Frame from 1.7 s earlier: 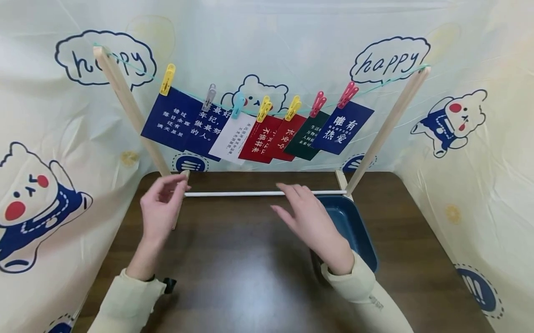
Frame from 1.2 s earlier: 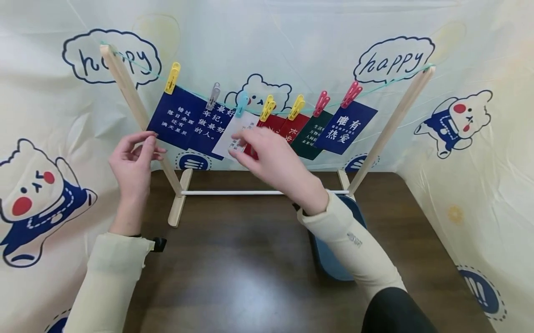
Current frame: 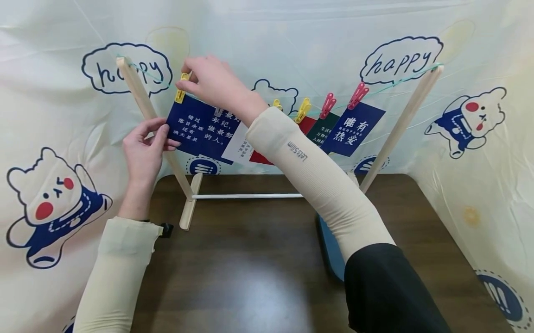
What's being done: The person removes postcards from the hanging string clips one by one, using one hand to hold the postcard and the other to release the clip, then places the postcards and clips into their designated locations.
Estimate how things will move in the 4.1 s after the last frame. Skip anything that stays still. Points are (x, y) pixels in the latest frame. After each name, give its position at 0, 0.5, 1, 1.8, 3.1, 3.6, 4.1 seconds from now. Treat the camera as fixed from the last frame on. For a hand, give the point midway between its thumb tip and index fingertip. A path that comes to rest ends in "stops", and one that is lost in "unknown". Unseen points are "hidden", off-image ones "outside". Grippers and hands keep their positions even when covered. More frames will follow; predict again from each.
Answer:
navy postcard with small centered text: (189, 126) (188, 128) (189, 126) (179, 122) (199, 151) (241, 190) (257, 214)
yellow clothespin: (182, 88) (181, 90) (182, 88) (179, 77) (255, 117) (276, 154) (300, 180)
left hand: (159, 121) (159, 122) (159, 122) (146, 123) (169, 157) (214, 192) (233, 216)
right hand: (171, 78) (168, 83) (171, 82) (171, 69) (247, 115) (270, 153) (293, 179)

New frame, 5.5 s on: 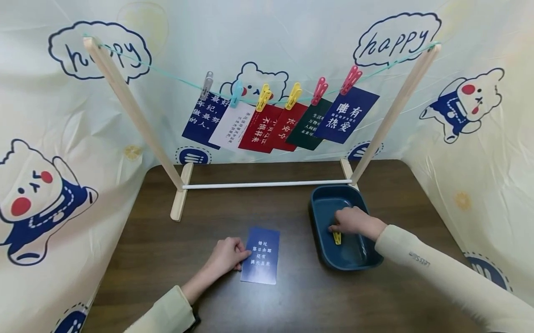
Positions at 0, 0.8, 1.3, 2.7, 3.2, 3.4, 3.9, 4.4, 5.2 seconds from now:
left hand: (240, 256) (239, 260) (239, 259) (174, 142) (178, 125) (182, 123) (183, 124) (180, 124) (164, 127)
right hand: (328, 231) (329, 233) (325, 222) (233, 123) (204, 74) (203, 75) (195, 79) (197, 81) (199, 74)

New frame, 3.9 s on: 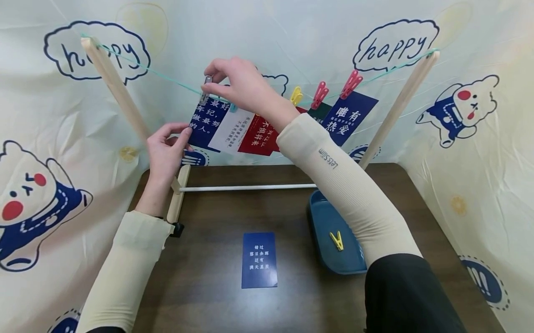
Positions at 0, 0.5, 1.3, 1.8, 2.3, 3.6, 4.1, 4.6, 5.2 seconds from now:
navy postcard with large left-aligned text: (209, 122) (206, 121) (196, 121) (185, 121) (197, 145) (248, 219) (255, 245) (256, 254) (259, 258)
gray clothespin: (206, 90) (206, 90) (207, 82) (212, 75) (238, 91) (283, 158) (307, 186) (327, 219) (333, 245)
left hand: (182, 126) (179, 126) (162, 129) (154, 134) (170, 158) (225, 224) (233, 249) (234, 257) (236, 265)
right hand: (195, 81) (197, 83) (199, 76) (207, 72) (232, 90) (274, 158) (297, 186) (319, 215) (324, 240)

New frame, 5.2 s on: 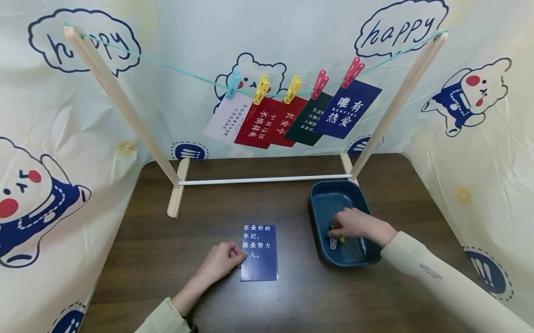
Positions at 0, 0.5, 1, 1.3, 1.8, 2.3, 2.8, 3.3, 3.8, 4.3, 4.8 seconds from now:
navy postcard with large left-aligned text: (259, 252) (258, 252) (257, 253) (256, 257) (260, 263) stops
left hand: (235, 259) (236, 260) (236, 261) (236, 262) (234, 256) (224, 213) (204, 163) (197, 126) (205, 122) (204, 125) (200, 124)
right hand: (324, 233) (323, 234) (320, 224) (318, 222) (315, 221) (301, 188) (281, 140) (246, 92) (228, 77) stops

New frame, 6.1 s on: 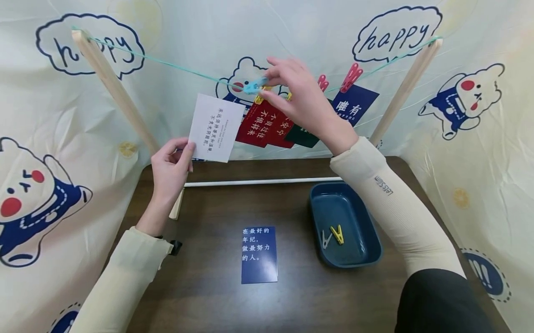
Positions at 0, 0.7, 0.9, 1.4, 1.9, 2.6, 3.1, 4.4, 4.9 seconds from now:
white postcard: (215, 129) (232, 166) (237, 179) (245, 204) (256, 231) (258, 248) (258, 251) stops
light blue clothespin: (255, 86) (289, 123) (294, 141) (302, 177) (324, 193) (351, 233) (352, 244) stops
left hand: (186, 142) (202, 176) (210, 190) (224, 220) (233, 245) (237, 262) (236, 266) (238, 239) (234, 196)
right hand: (254, 85) (288, 124) (291, 142) (298, 179) (319, 194) (344, 230) (342, 240) (320, 210) (301, 179)

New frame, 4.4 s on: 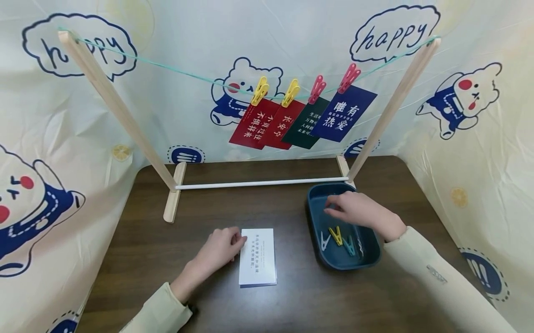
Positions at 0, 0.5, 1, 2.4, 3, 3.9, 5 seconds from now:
red postcard with two lines of large text: (253, 124) (253, 124) (253, 124) (255, 125) (256, 122) (242, 123) (230, 142)
yellow clothespin: (260, 91) (260, 91) (260, 91) (260, 93) (262, 87) (265, 80) (292, 146)
left hand: (236, 243) (231, 198) (223, 163) (229, 133) (229, 133) (211, 138) (206, 163)
right hand: (318, 212) (299, 181) (272, 128) (256, 88) (260, 82) (267, 76) (292, 145)

